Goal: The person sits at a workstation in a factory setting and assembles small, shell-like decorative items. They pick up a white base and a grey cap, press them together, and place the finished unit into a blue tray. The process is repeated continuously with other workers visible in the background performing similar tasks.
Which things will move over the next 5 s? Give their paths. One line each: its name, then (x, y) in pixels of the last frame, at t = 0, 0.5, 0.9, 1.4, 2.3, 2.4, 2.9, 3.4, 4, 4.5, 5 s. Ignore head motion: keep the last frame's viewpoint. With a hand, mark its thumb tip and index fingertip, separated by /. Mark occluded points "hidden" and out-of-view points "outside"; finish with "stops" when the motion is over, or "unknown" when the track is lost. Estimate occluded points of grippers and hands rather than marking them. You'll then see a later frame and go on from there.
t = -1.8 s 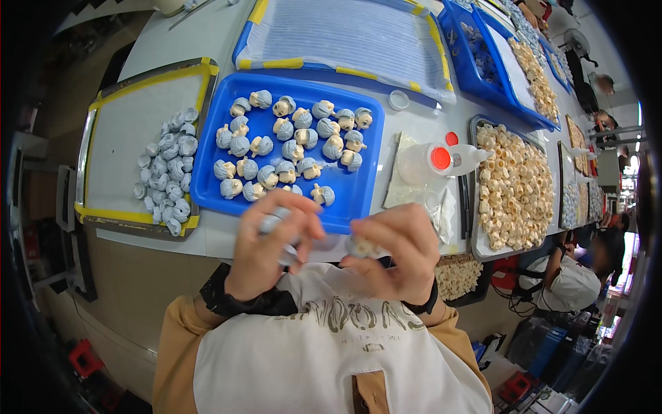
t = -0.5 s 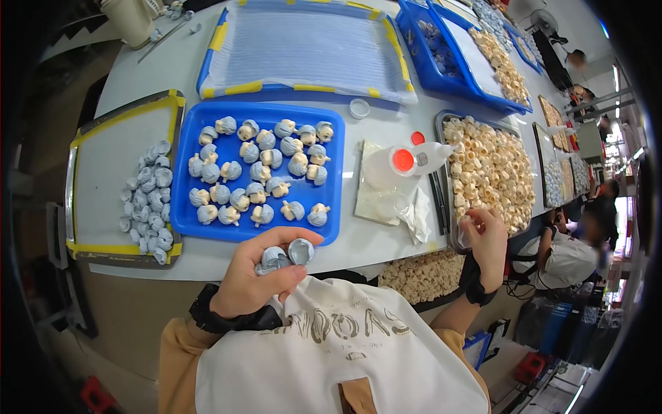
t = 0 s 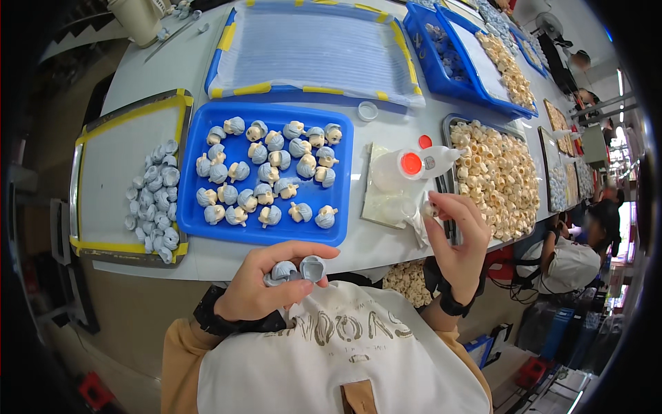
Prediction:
cream doll head base: (430, 209) (415, 208) (413, 210) (407, 242) (326, 273) (326, 273) (333, 237) (323, 227) stops
handful of blue-grey caps: (293, 271) (295, 263) (267, 246) (286, 259) (287, 272) (287, 272) (243, 254) (241, 258) (293, 275) (304, 292) (295, 272)
left hand: (307, 288)/(326, 254) (309, 275)/(324, 246) (278, 240)/(300, 216) (312, 272)/(316, 234) (321, 285)/(326, 273) (321, 284)/(326, 273) (242, 234)/(261, 250) (224, 215)/(240, 242) (305, 234)/(312, 266) (314, 263)/(326, 285) (296, 278)/(322, 264)
right hand: (433, 220)/(440, 200) (415, 215)/(420, 200) (417, 220)/(424, 207) (396, 250)/(409, 231) (321, 289)/(319, 250) (320, 290)/(320, 251) (334, 252)/(335, 221) (338, 247)/(339, 233) (298, 298)/(294, 279) (311, 298)/(319, 277) (458, 236)/(466, 220)

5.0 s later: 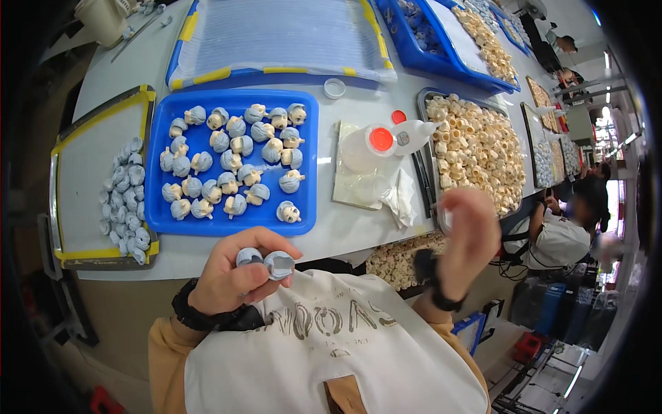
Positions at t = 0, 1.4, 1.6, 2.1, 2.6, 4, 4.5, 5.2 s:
handful of blue-grey caps: (264, 263) (264, 258) (277, 271) (276, 265) (277, 265) (261, 256) (262, 255) (283, 257)
cream doll head base: hidden (468, 212) (454, 214) (316, 263) (358, 251) (383, 195) (386, 192) (346, 247)
left hand: (264, 269)/(292, 253) (265, 285)/(288, 246) (289, 297)/(304, 258) (299, 286)/(306, 252) (291, 277)/(301, 256) (261, 268)/(274, 246) (262, 267)/(275, 245) (290, 275)/(293, 244)
right hand: (439, 216)/(447, 200) (470, 214)/(474, 203) (452, 221)/(460, 208) (319, 270)/(312, 252) (361, 250)/(367, 229) (384, 203)/(392, 191) (386, 203)/(396, 193) (341, 264)/(345, 229)

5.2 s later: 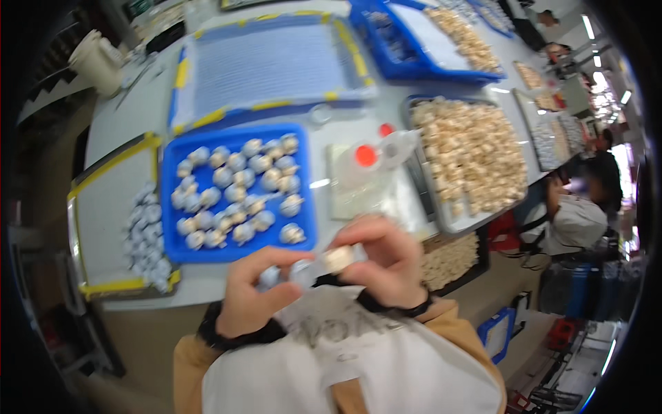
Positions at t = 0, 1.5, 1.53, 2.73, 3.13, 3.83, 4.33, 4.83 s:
handful of blue-grey caps: (286, 275) (266, 292) (266, 292) (264, 288) (271, 292) (272, 297) (233, 267) (244, 278)
cream doll head base: (337, 259) (293, 287) (294, 286) (285, 283) (289, 281) (284, 274) hidden hidden
left hand: (293, 290)/(294, 263) (274, 286)/(288, 292) (273, 285)/(288, 290) (278, 278)/(283, 278) (280, 282)/(288, 277) (276, 272)/(282, 287) (217, 227)/(246, 235) (228, 247)/(239, 275)
right hand: (335, 275)/(333, 242) (289, 302)/(302, 275) (289, 303)/(302, 274) (288, 308)/(278, 263) (291, 307)/(287, 259) (297, 291)/(300, 259) (304, 283)/(324, 271) (396, 227)/(406, 204)

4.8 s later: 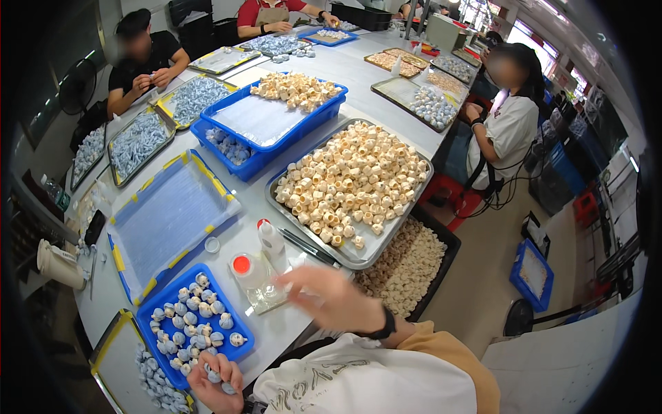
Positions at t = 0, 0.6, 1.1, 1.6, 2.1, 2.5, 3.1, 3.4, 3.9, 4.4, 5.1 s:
handful of blue-grey caps: (217, 377) (223, 373) (233, 378) (233, 378) (234, 377) (231, 377) (237, 374) (237, 378) (241, 372) stops
cream doll head base: hidden (354, 237) (349, 242) (297, 306) (236, 373) (241, 374) (248, 375) (286, 296) (277, 284) (280, 285) (244, 365)
left hand: (195, 362)/(214, 376) (206, 356)/(223, 356) (228, 364)/(236, 364) (238, 374)/(251, 376) (253, 379)/(243, 366) (244, 382)/(244, 370) (250, 380)/(250, 368) (251, 382)/(254, 378) (251, 381)/(250, 363) (252, 376)/(247, 353) (266, 369)/(243, 355)
right hand: (291, 299)/(286, 280) (352, 245)/(356, 234) (346, 250)/(350, 237) (249, 383)/(234, 379) (255, 386)/(237, 380) (252, 380)/(234, 375) (260, 377)/(244, 371) (295, 307)/(277, 293) (286, 285)/(272, 280) (290, 285)/(279, 281) (260, 371)/(241, 360)

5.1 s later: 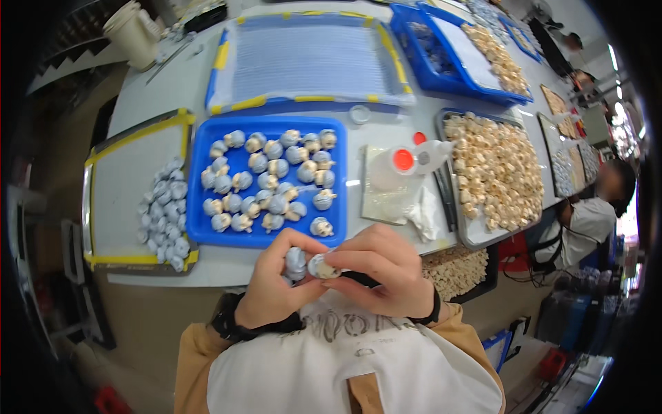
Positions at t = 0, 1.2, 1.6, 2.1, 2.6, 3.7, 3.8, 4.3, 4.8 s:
handful of blue-grey caps: (296, 263) (287, 258) (278, 270) hidden hidden hidden hidden hidden (155, 284)
cream doll head base: (327, 267) (310, 262) (306, 259) hidden hidden hidden hidden hidden hidden
left hand: (333, 281)/(321, 250) (297, 262)/(301, 250) (273, 232)/(291, 238) unknown
right hand: (336, 283)/(335, 261) (310, 287)/(317, 255) (307, 284)/(316, 254) (287, 224)/(294, 205) (308, 211)/(299, 177) (303, 222)/(291, 187) (303, 222)/(291, 187) (300, 227)/(290, 194) (450, 239)/(460, 218)

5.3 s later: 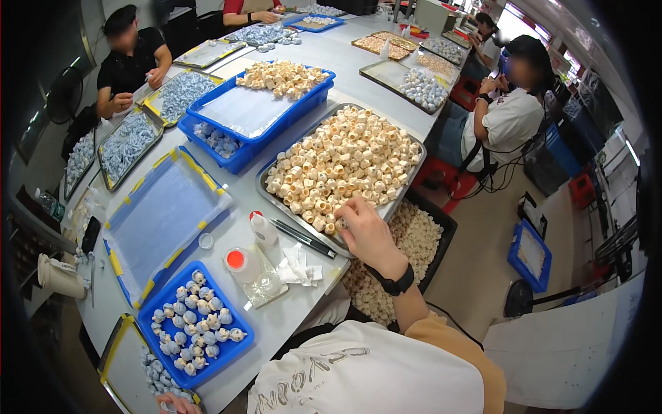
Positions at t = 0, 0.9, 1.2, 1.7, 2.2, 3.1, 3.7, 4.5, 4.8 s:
handful of blue-grey caps: (168, 407) (209, 400) hidden hidden hidden (234, 391) (237, 385) (231, 391) (243, 388)
cream doll head base: (340, 223) (262, 353) (235, 390) (232, 389) (233, 385) hidden hidden (241, 374) (240, 386)
left hand: (161, 409)/(167, 403) (194, 393)/(205, 384) (228, 393)/(234, 368) (223, 387)/(232, 383) (230, 383)/(239, 380) (236, 387)/(244, 386) (239, 382)/(246, 376) (231, 387)/(241, 379) (239, 389)/(250, 377)
right hand: (343, 229)/(340, 215) (274, 356)/(259, 345) (245, 396)/(240, 389) (241, 390)/(231, 388) (244, 385)/(232, 381) outside outside (257, 379)/(228, 365) (251, 389)/(234, 384)

